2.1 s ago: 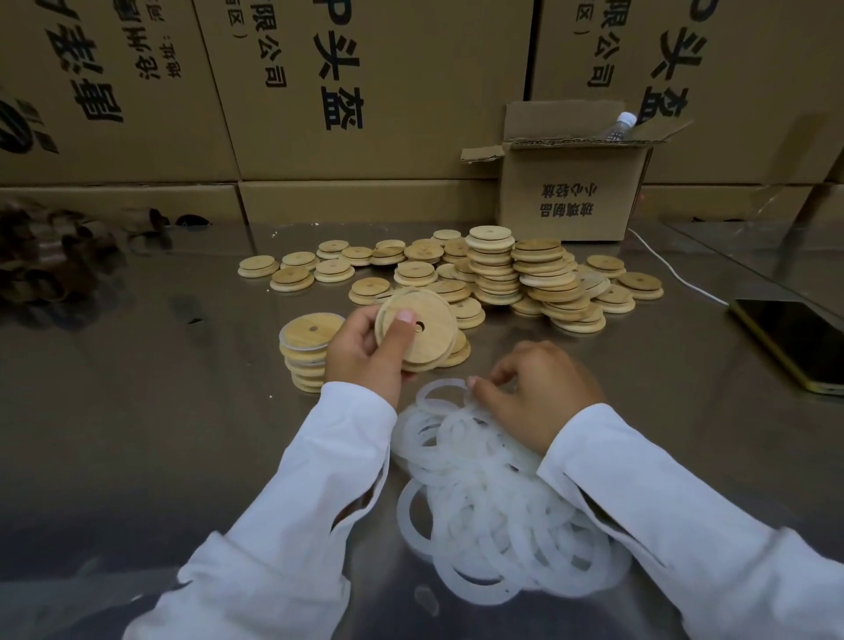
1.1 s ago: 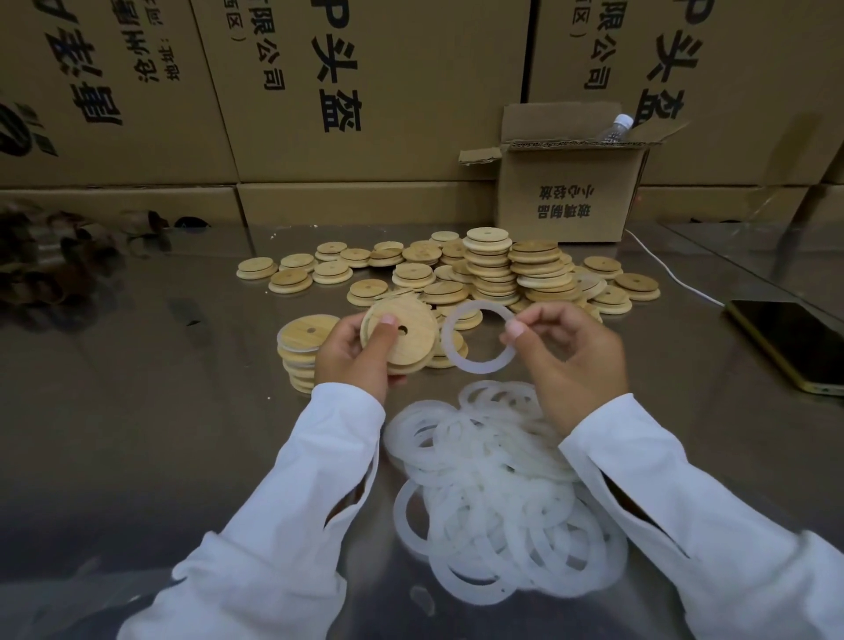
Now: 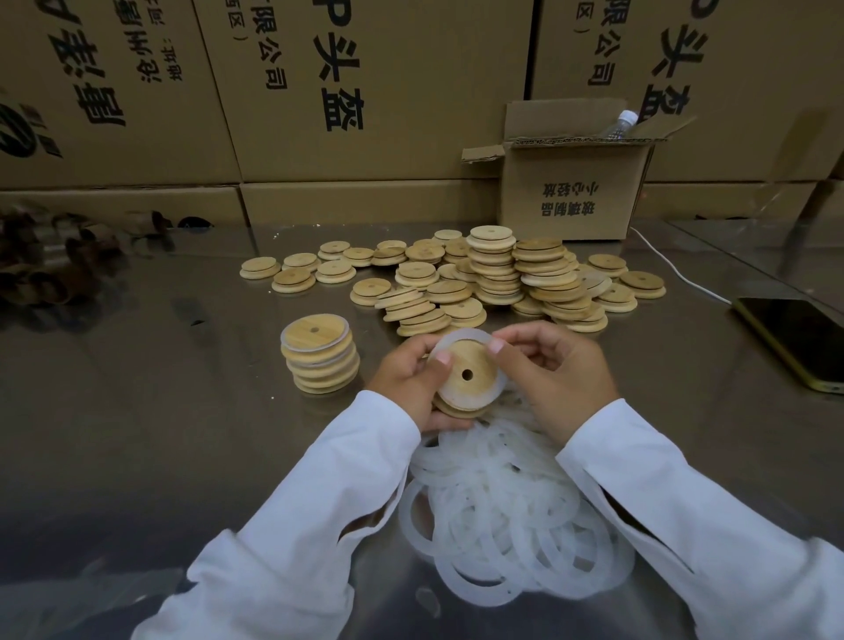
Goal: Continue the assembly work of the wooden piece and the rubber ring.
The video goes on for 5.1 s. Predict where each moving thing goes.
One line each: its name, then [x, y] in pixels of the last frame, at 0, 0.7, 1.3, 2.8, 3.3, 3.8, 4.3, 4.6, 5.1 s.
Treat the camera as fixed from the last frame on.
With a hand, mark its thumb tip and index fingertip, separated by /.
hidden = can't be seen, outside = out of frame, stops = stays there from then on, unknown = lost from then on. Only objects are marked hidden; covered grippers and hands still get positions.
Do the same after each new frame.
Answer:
round wooden lid: [467, 373] [468, 372] [457, 354] [466, 372] [465, 359] [466, 366] [461, 382] [458, 378] [457, 363]
left hand: [447, 351]/[461, 343] [439, 350]/[462, 337] [425, 338]/[451, 323] [460, 347]/[467, 337] [464, 331]/[462, 321] [452, 339]/[457, 338] [469, 357]/[471, 344] [460, 355]/[465, 340] [453, 347]/[463, 333]
right hand: [484, 344]/[487, 340] [494, 335]/[497, 341] [490, 333]/[489, 340] [485, 342]/[488, 349] [492, 327]/[497, 334] [489, 342]/[498, 341] [484, 351]/[484, 357] [488, 347]/[489, 354] [484, 337]/[489, 347]

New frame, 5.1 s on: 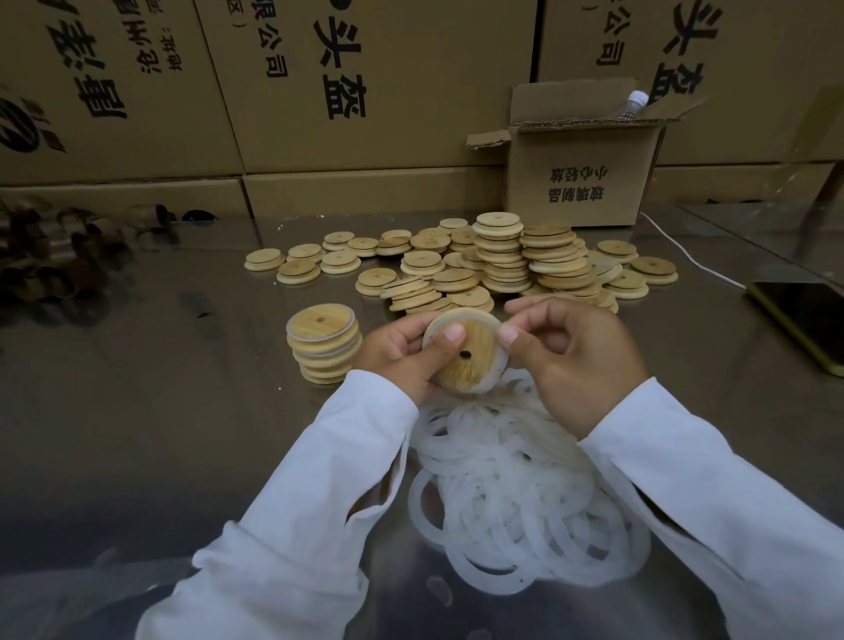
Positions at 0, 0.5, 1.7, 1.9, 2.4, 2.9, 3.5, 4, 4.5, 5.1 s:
left hand: [461, 334]/[471, 321] [474, 336]/[474, 327] [470, 345]/[471, 340] [464, 341]/[466, 332] [460, 334]/[457, 331] [458, 337]/[457, 335] [449, 327]/[451, 319] [462, 332]/[458, 324] stops
right hand: [493, 324]/[498, 334] [497, 328]/[502, 332] [510, 324]/[515, 339] [508, 323]/[512, 338] [494, 331]/[496, 332] [504, 327]/[512, 341] [503, 328]/[498, 341] [508, 324]/[498, 338] [512, 326]/[498, 346] [512, 321]/[505, 339]

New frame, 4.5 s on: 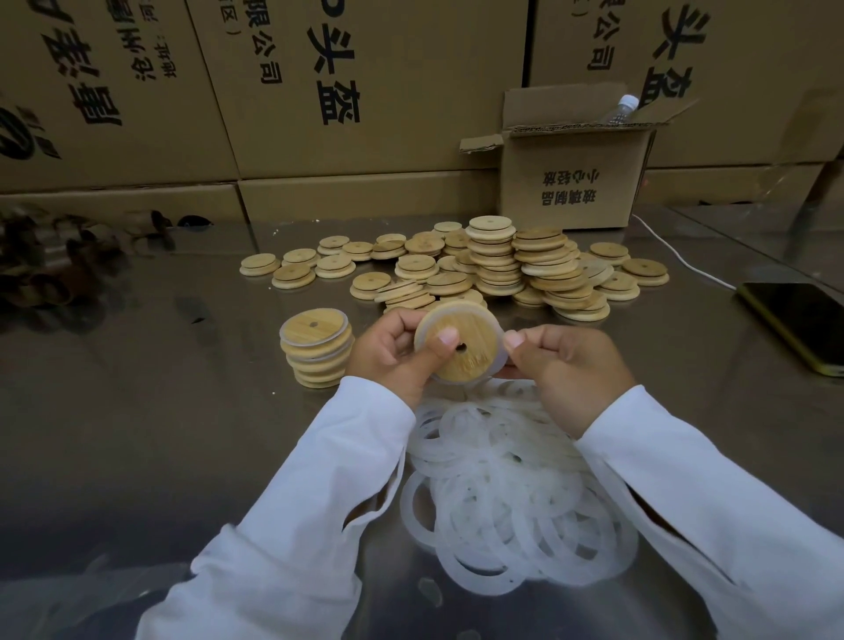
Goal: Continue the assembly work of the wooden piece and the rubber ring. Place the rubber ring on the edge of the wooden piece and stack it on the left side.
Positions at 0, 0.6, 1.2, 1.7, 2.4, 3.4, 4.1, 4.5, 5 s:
round wooden lid: [460, 344] [462, 344] [455, 341] [453, 346] [311, 276] [310, 313] stops
translucent rubber ring: [462, 344] [463, 344] [455, 342] [455, 348] [311, 278] [310, 314] stops
round wooden lid: hidden hidden hidden hidden [441, 339] [441, 339] [461, 328] [487, 330] [443, 331]
left hand: [458, 335]/[446, 328] [460, 338]/[448, 329] [470, 339]/[443, 327] [444, 335]/[444, 333] [298, 266]/[284, 265] [400, 279]/[415, 300] [436, 336]/[442, 360] [466, 308]/[473, 326] [434, 312]/[439, 313]
right hand: [502, 329]/[488, 349] [502, 324]/[495, 342] [486, 338]/[492, 333] [489, 340]/[490, 335] [504, 333]/[504, 325] [485, 331]/[483, 321] [443, 344]/[462, 306] [472, 365]/[483, 295] [537, 358]/[537, 370]

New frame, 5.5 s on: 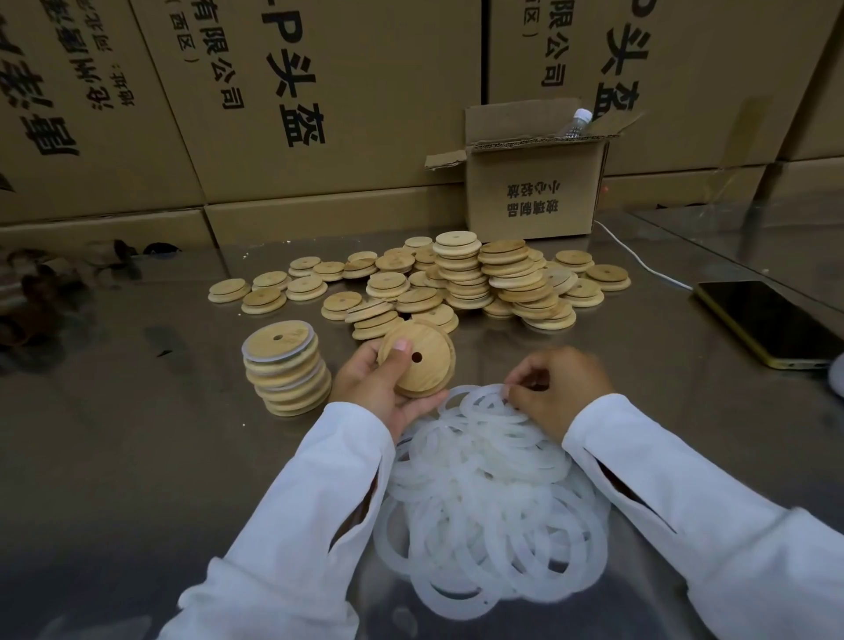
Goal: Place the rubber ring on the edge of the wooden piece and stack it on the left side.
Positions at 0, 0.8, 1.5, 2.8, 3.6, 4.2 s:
round wooden lid: [417, 359] [464, 374] [464, 371] [464, 369] [458, 355] [452, 348]
translucent rubber ring: [485, 401] [466, 373] [464, 368] [464, 361] [459, 352] [454, 344]
left hand: [407, 342]/[414, 342] [461, 351]/[468, 349] [446, 348]/[468, 335] [447, 345]/[466, 337] [435, 335]/[459, 325] [430, 329]/[452, 317]
right hand: [501, 386]/[500, 392] [479, 340]/[480, 338] [480, 336]/[487, 343] [487, 330]/[490, 339] stops

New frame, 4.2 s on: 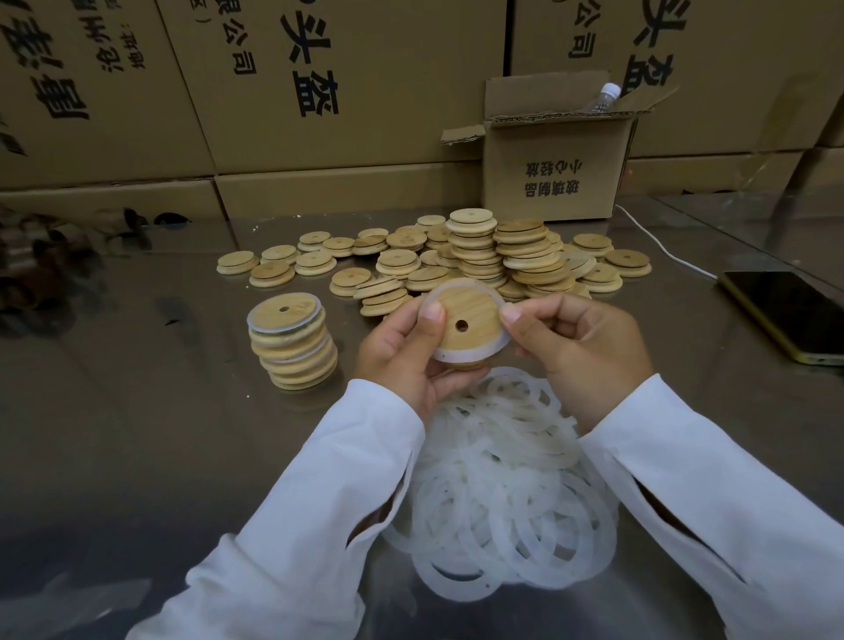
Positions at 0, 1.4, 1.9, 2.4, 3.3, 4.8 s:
round wooden lid: [464, 325] [473, 362] [468, 345] [470, 345] [464, 349] [454, 343]
translucent rubber ring: [466, 322] [476, 362] [473, 346] [470, 345] [467, 349] [455, 343]
left hand: [442, 304]/[465, 293] [470, 335]/[476, 320] [452, 321]/[464, 303] [457, 323]/[460, 310] [468, 331]/[475, 320] [445, 333]/[450, 316]
right hand: [498, 306]/[502, 313] [484, 323]/[486, 330] [491, 304]/[491, 311] [485, 315]/[495, 308] [495, 314]/[499, 322] [490, 322]/[492, 331]

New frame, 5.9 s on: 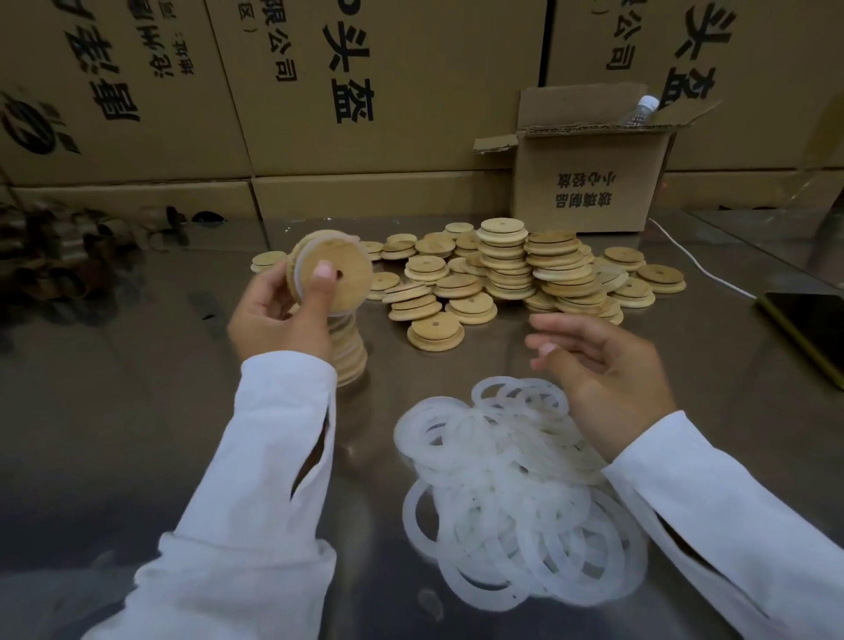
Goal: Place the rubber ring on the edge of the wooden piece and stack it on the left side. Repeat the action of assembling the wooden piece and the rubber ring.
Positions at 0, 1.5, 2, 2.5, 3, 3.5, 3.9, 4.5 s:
round wooden lid: [330, 273] [311, 302] stops
translucent rubber ring: [331, 274] [311, 304] stops
round wooden lid: [435, 331] [435, 331] [449, 315] [475, 358] [453, 351] [445, 348] [481, 362] [500, 373]
translucent rubber ring: hidden hidden hidden hidden hidden [523, 371] [507, 364] [492, 369]
left hand: [324, 261]/[302, 250] [440, 359]/[447, 342] [425, 336]/[426, 329] [475, 338]/[483, 340] [447, 336]/[453, 329] [440, 335]/[446, 331] [452, 310]/[476, 329] [488, 338]/[513, 343]
right hand: [533, 341]/[526, 315] [432, 308]/[423, 294] [434, 328]/[443, 292] [472, 384]/[490, 297] [549, 375]/[547, 381] [533, 346]/[538, 342] [524, 338]/[526, 333] [515, 337]/[518, 343]

